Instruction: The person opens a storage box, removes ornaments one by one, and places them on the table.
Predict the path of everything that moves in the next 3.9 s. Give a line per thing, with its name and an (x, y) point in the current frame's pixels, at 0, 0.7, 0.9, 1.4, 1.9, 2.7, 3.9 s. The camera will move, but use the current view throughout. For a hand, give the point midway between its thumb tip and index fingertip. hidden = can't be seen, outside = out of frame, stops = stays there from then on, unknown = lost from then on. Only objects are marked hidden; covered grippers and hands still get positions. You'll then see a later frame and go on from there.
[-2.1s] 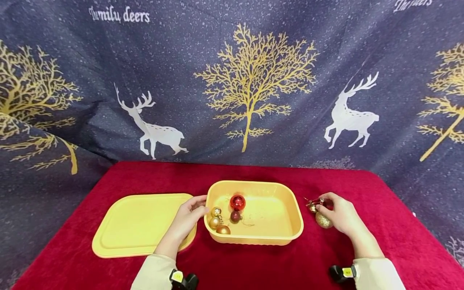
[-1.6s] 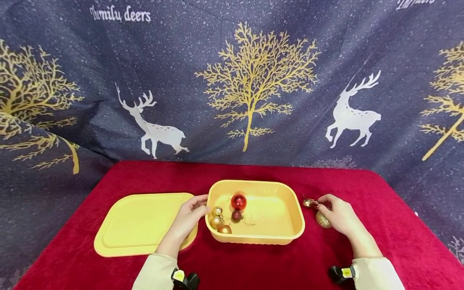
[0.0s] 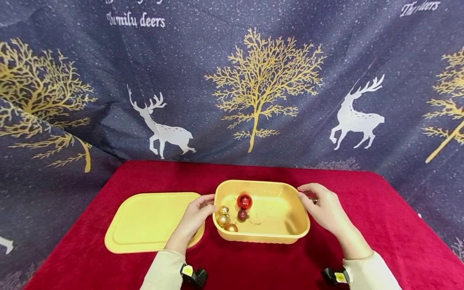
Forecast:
right hand: (299, 194) (273, 200) (266, 202) (251, 208) (245, 211) (238, 206) (247, 208)

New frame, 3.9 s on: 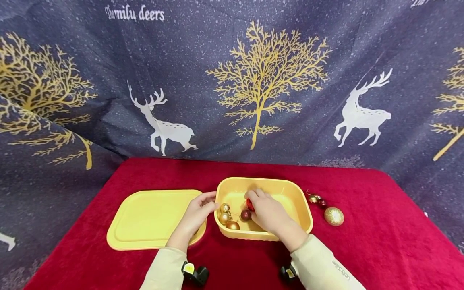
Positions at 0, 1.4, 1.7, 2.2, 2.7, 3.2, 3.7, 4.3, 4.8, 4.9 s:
large shiny red ornament: (251, 204) (264, 204) (271, 203) (281, 200) (291, 195) (301, 190) (311, 187) (316, 187) (325, 184) (327, 184)
right hand: (249, 206) (260, 207) (267, 206) (274, 199) (284, 193) (294, 188) (306, 185) (312, 183) (323, 183) (327, 184)

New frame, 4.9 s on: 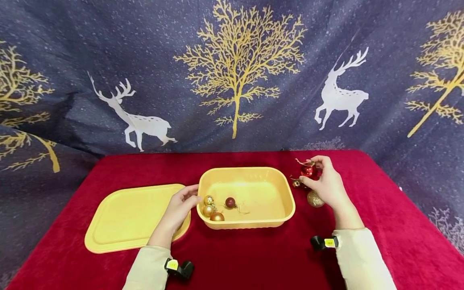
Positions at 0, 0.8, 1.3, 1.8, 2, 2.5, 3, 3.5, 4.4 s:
large shiny red ornament: (308, 170) (321, 176) (319, 179) (319, 181) (319, 182) (315, 185) stops
right hand: (308, 170) (317, 174) (314, 178) (312, 179) (311, 178) (310, 175) (304, 171) (294, 172) (276, 178)

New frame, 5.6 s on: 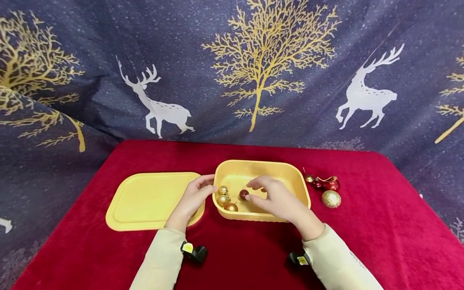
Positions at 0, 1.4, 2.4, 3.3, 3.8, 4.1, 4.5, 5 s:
copper-gold ornament: (231, 209) (230, 207) (236, 205) (246, 195) (257, 191) (264, 186) (267, 183) (273, 178)
right hand: (247, 193) (227, 209) (231, 207) (239, 195) (253, 187) (262, 180) (267, 177) (273, 174)

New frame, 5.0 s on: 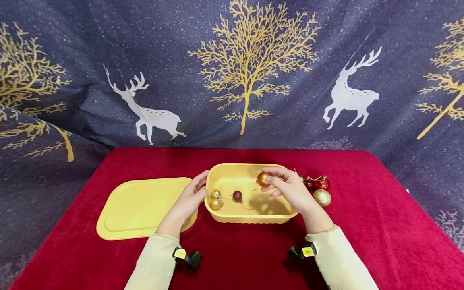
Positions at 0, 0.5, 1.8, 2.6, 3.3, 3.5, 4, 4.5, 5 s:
copper-gold ornament: (264, 180) (270, 175) (293, 169) (306, 169) (320, 171) (326, 170) (339, 173) (336, 183) (334, 193)
right hand: (263, 175) (268, 174) (291, 167) (304, 166) (320, 169) (327, 169) (340, 171) (338, 181) (331, 184)

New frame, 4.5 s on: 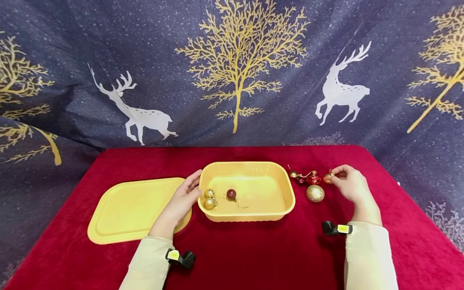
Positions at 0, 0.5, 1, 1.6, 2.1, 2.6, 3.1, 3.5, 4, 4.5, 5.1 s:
copper-gold ornament: (328, 179) (326, 189) stops
right hand: (330, 176) (324, 180) (323, 172) (315, 167) (308, 165) (296, 165) (282, 168) (272, 171) (259, 176) (246, 184) (232, 191)

